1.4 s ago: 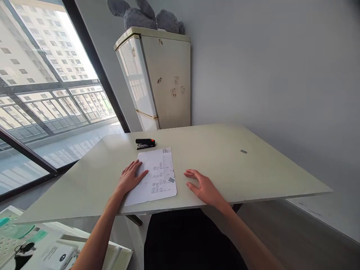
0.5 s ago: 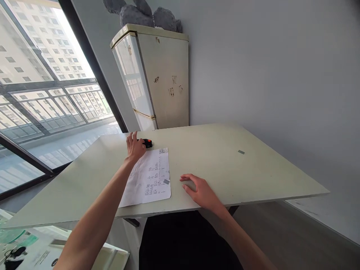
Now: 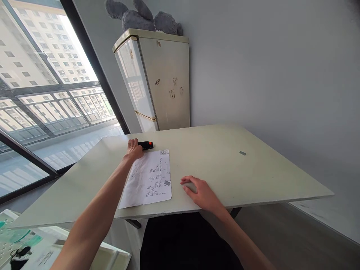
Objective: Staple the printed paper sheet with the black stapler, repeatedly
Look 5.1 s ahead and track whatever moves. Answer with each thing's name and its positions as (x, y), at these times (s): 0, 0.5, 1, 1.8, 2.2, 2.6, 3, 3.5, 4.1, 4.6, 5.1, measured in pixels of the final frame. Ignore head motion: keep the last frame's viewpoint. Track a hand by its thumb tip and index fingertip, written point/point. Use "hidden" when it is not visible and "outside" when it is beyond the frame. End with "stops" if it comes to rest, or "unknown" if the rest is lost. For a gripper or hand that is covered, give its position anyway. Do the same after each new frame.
black stapler with orange button: (145, 146) (152, 141) (162, 136) (200, 168) (204, 176) stops
right hand: (185, 187)/(181, 182) (185, 187)/(180, 183) (186, 187)/(180, 183) (185, 186)/(181, 188) (217, 177)/(214, 170) (215, 184)/(214, 171) (217, 183)/(215, 172) (215, 182)/(215, 168) (207, 180)/(204, 173) stops

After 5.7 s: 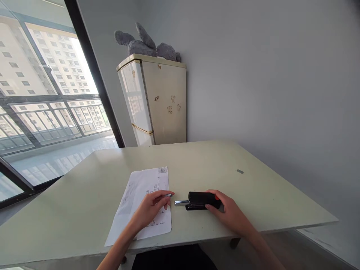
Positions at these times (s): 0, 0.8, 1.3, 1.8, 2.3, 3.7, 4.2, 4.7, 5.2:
small silver staple strip: (169, 195) (172, 195) (175, 195) (171, 193) (186, 203) (185, 197) (180, 202) hidden hidden
left hand: (169, 196)/(174, 196) (169, 191)/(174, 193) (175, 198)/(177, 192) (170, 192)/(171, 188) (184, 201)/(187, 197) (183, 199)/(183, 197) (177, 202)/(179, 203) (180, 202)/(180, 204) (181, 210)/(180, 209)
right hand: (208, 203)/(205, 194) (208, 204)/(204, 195) (208, 203)/(205, 194) (208, 203)/(205, 195) (190, 204)/(183, 199) (191, 202)/(185, 192) (224, 189)/(220, 186) (219, 190)/(216, 188) (217, 192)/(213, 194)

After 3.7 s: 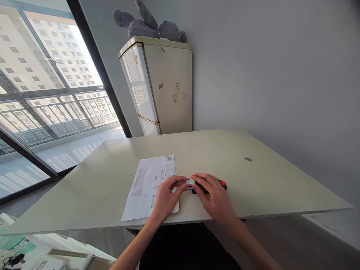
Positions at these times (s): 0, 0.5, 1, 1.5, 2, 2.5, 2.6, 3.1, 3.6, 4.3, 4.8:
black stapler with orange button: (207, 187) (207, 187) (211, 186) (213, 186) (214, 192) (214, 193) (215, 193) (215, 195) (211, 195) (188, 163) (177, 144)
printed white paper sheet: (150, 187) (150, 187) (150, 187) (150, 187) (150, 187) (150, 187) (150, 187) (150, 187) (153, 193) (151, 201) (156, 181)
left hand: (188, 183)/(188, 181) (182, 186)/(184, 187) (185, 186)/(185, 188) (186, 193)/(185, 192) (200, 205)/(200, 201) (206, 200)/(203, 199) (206, 199)/(203, 200) (198, 196)/(198, 186) (157, 184)/(158, 176) (158, 160)/(155, 165) (159, 155)/(156, 164)
right hand: (195, 186)/(190, 176) (228, 174)/(225, 172) (224, 175)/(220, 174) (221, 177)/(217, 179) (222, 177)/(215, 179) (214, 189)/(211, 184) (214, 189)/(211, 185) (214, 191)/(211, 185) (214, 190)/(212, 184) (200, 171)/(201, 169) (192, 157)/(192, 156)

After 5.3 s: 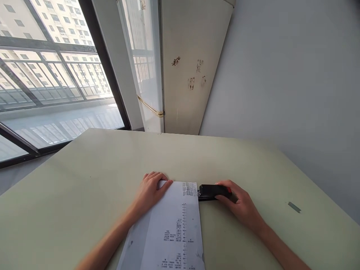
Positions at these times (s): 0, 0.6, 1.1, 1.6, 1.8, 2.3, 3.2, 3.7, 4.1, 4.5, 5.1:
black stapler with orange button: (215, 192) (214, 192) (207, 192) (203, 192) (202, 192) (202, 193) (201, 193) (201, 197) (208, 194) (213, 193) (213, 188)
printed white paper sheet: (168, 233) (181, 238) (183, 238) (183, 232) (183, 232) (185, 235) (184, 240) (183, 240) (181, 247) (158, 246) (164, 224)
left hand: (172, 180)/(167, 186) (182, 185)/(180, 192) (184, 185)/(182, 191) (183, 185)/(182, 191) (184, 184)/(182, 191) (184, 185)/(182, 191) (184, 185)/(182, 191) (183, 185)/(182, 191) (182, 187)/(182, 192) (169, 185)/(169, 190) (164, 179)/(162, 186)
right hand: (217, 194)/(215, 189) (218, 189)/(214, 180) (197, 174)/(194, 167) (194, 175)/(192, 168) (194, 175)/(191, 169) (194, 175)/(190, 172) (194, 175)/(190, 174) (193, 180)/(190, 172) (200, 172)/(192, 170) (225, 181)/(216, 181) (228, 189)/(220, 184)

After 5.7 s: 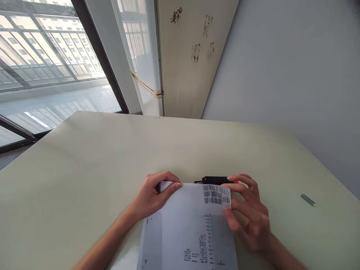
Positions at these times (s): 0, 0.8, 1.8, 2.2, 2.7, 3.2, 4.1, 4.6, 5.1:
black stapler with orange button: (218, 180) (218, 180) (191, 166) (181, 160) (166, 164) (165, 163) (184, 180) stops
printed white paper sheet: (189, 236) (205, 235) (215, 228) (242, 212) (244, 211) (260, 200) (266, 194) (270, 195) (270, 195)
left hand: (180, 182)/(179, 189) (163, 159)/(163, 176) (198, 181)/(199, 174) (178, 160)/(179, 154) (163, 164)/(163, 159) (162, 163)/(162, 158) (181, 184)/(178, 169) (178, 185)/(174, 180) (121, 144)/(129, 145)
right hand: (229, 208)/(226, 215) (248, 195)/(244, 208) (255, 182)/(256, 196) (256, 162)/(251, 167) (232, 177)/(229, 163) (231, 173)/(231, 159) (243, 165)/(243, 156) (223, 194)/(211, 178) (211, 202)/(200, 177)

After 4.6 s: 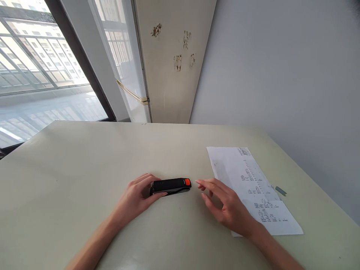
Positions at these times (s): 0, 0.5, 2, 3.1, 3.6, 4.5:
black stapler with orange button: (171, 187) (170, 187) (175, 197) (184, 194) (187, 191) (194, 183)
left hand: (164, 192)/(161, 188) (103, 155)/(114, 156) (136, 162)/(159, 172) (164, 183)/(175, 182) (151, 171)/(166, 173) (154, 177)/(161, 171)
right hand: (206, 196)/(194, 182) (196, 206)/(185, 182) (189, 200)/(185, 191) (201, 190)/(195, 182) (202, 187)/(196, 180) (209, 185)/(204, 174)

